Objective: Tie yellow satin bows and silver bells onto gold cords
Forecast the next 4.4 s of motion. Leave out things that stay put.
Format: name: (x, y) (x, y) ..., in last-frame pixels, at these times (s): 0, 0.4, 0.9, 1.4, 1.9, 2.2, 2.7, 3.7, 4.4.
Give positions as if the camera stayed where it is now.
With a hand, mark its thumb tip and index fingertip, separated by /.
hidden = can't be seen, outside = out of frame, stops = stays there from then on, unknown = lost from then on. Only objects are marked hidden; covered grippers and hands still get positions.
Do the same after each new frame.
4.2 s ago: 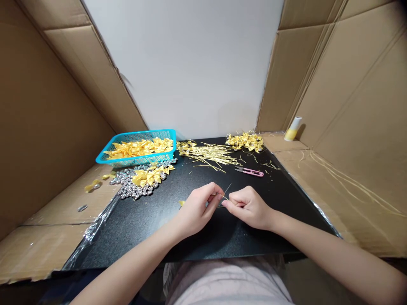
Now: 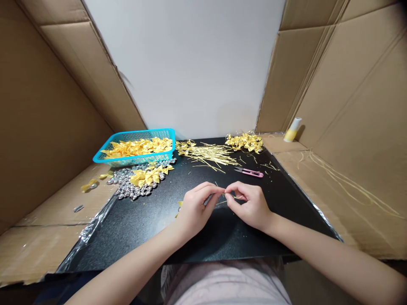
gold cord with yellow bow and silver bell: (223, 197) (221, 202) (221, 193) (218, 190) (212, 185) (215, 187) (211, 205) (185, 208) (184, 208)
left hand: (219, 194)/(225, 196) (218, 193)/(222, 194) (216, 190)/(219, 190) (217, 189)/(220, 189) (210, 182)/(213, 183) (212, 184)/(214, 185) (215, 190)/(219, 192) (205, 163)/(202, 170) (204, 160)/(200, 165)
right hand: (229, 196)/(227, 195) (225, 196)/(226, 200) (231, 184)/(232, 182) (224, 191)/(224, 194) (238, 171)/(239, 173) (237, 170)/(239, 172) (229, 180)/(231, 181) (206, 183)/(206, 174) (196, 170)/(198, 166)

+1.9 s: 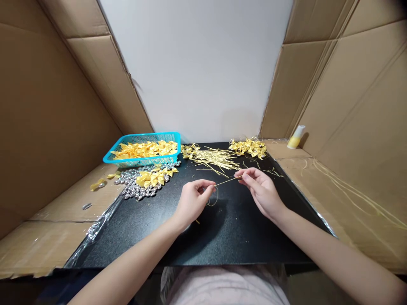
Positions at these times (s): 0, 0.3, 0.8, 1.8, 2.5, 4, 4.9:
gold cord with yellow bow and silver bell: (216, 188) (219, 191) (215, 208) (190, 209) (189, 209) (188, 208) (195, 209)
left hand: (215, 185)/(217, 187) (216, 187)/(218, 188) (219, 194)/(222, 195) (211, 166)/(208, 173) (209, 163)/(206, 169) (201, 192)/(201, 200) (202, 194)/(203, 203)
right hand: (242, 175)/(243, 178) (241, 174)/(243, 176) (233, 184)/(235, 185) (211, 186)/(211, 177) (202, 173)/(203, 170) (220, 186)/(242, 196) (214, 194)/(211, 194)

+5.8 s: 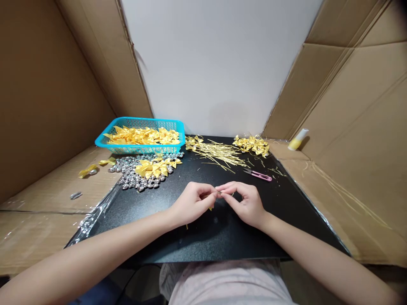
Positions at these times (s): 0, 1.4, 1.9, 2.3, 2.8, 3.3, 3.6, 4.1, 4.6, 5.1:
left hand: (218, 195)/(216, 207) (219, 193)/(216, 199) (220, 192)/(215, 196) (220, 194)/(215, 198) (219, 193)/(214, 197) (219, 192)/(213, 196) (221, 193)/(215, 199) (221, 194)/(218, 199) (220, 197)/(218, 204) (223, 196)/(221, 202)
right hand: (223, 195)/(222, 198) (222, 195)/(219, 194) (221, 193)/(217, 194) (216, 203)/(222, 206) (226, 189)/(225, 196) (232, 187)/(231, 189) (230, 183)/(230, 183) (226, 192)/(230, 187) (248, 178)/(249, 175) (254, 175)/(258, 176)

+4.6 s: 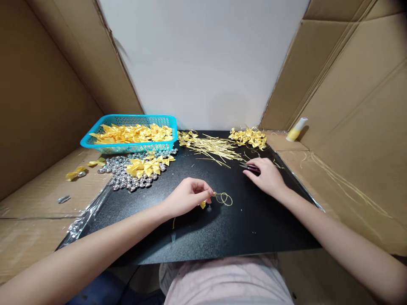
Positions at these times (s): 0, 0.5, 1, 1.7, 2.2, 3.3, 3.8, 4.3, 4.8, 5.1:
gold cord with yellow bow and silver bell: (205, 203) (208, 202) (207, 201) (208, 202) (218, 192) (221, 193) (222, 194) (203, 201) stops
pink thread snips: (252, 168) (252, 167) (246, 171) (224, 200) (223, 198) (222, 199) (223, 198) (249, 179) (220, 196) (234, 182)
left hand: (214, 194)/(212, 201) (216, 193)/(214, 199) (217, 191)/(214, 200) (218, 189)/(217, 195) (219, 190)/(219, 197) (220, 192)/(220, 198) (220, 192)/(220, 198) (197, 170)/(197, 170) (207, 186)/(209, 184) (209, 190)/(210, 187)
right hand: (244, 172)/(245, 169) (251, 169)/(254, 170) (246, 176)/(251, 185) (226, 198)/(225, 216) (224, 196)/(224, 213) (224, 197)/(223, 214) (224, 196)/(223, 213) (237, 192)/(248, 192) (229, 197)/(229, 200) (227, 186)/(236, 188)

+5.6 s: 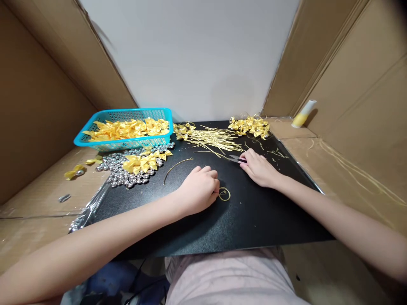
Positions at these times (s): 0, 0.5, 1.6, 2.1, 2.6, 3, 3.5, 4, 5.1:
gold cord with yellow bow and silver bell: (223, 194) (221, 195) (225, 172) (207, 195) (234, 192) (234, 195) (235, 198) (233, 202) (225, 203)
pink thread snips: (239, 159) (241, 164) hidden (262, 164) (262, 164) (262, 164) (262, 164) (262, 164) (245, 157)
left hand: (217, 192)/(214, 197) (215, 187)/(211, 191) (229, 177)/(227, 180) (219, 171)/(221, 185) (231, 208)/(234, 204) (234, 185)/(235, 186) (237, 191)/(234, 195) (239, 189)/(238, 187) (228, 178)/(229, 181)
right hand: (241, 164)/(241, 162) (236, 169)/(233, 164) (226, 165)/(230, 175) (228, 168)/(229, 175) (239, 159)/(234, 164) (238, 164)/(237, 172) (237, 163)/(239, 170) (233, 168)/(234, 174) (242, 160)/(244, 159)

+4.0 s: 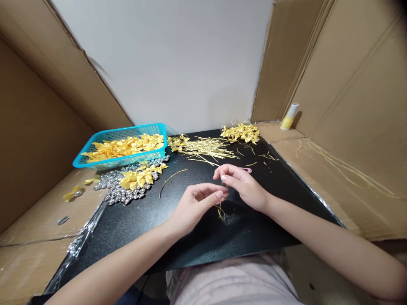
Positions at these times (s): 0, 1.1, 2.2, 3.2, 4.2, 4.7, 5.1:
pink thread snips: (245, 169) (237, 163) (231, 194) (232, 193) (243, 207) (236, 200) (238, 200)
left hand: (227, 196)/(228, 194) (217, 186)/(220, 188) (223, 190)/(224, 196) (224, 191)/(225, 197) (225, 195)/(222, 194) (224, 198)/(219, 197) (224, 200)/(220, 199)
right hand: (220, 176)/(223, 182) (235, 166)/(237, 165) (236, 199)/(233, 189) (235, 196)/(234, 189) (223, 202)/(229, 201) (238, 204)/(233, 206) (239, 205)/(237, 207)

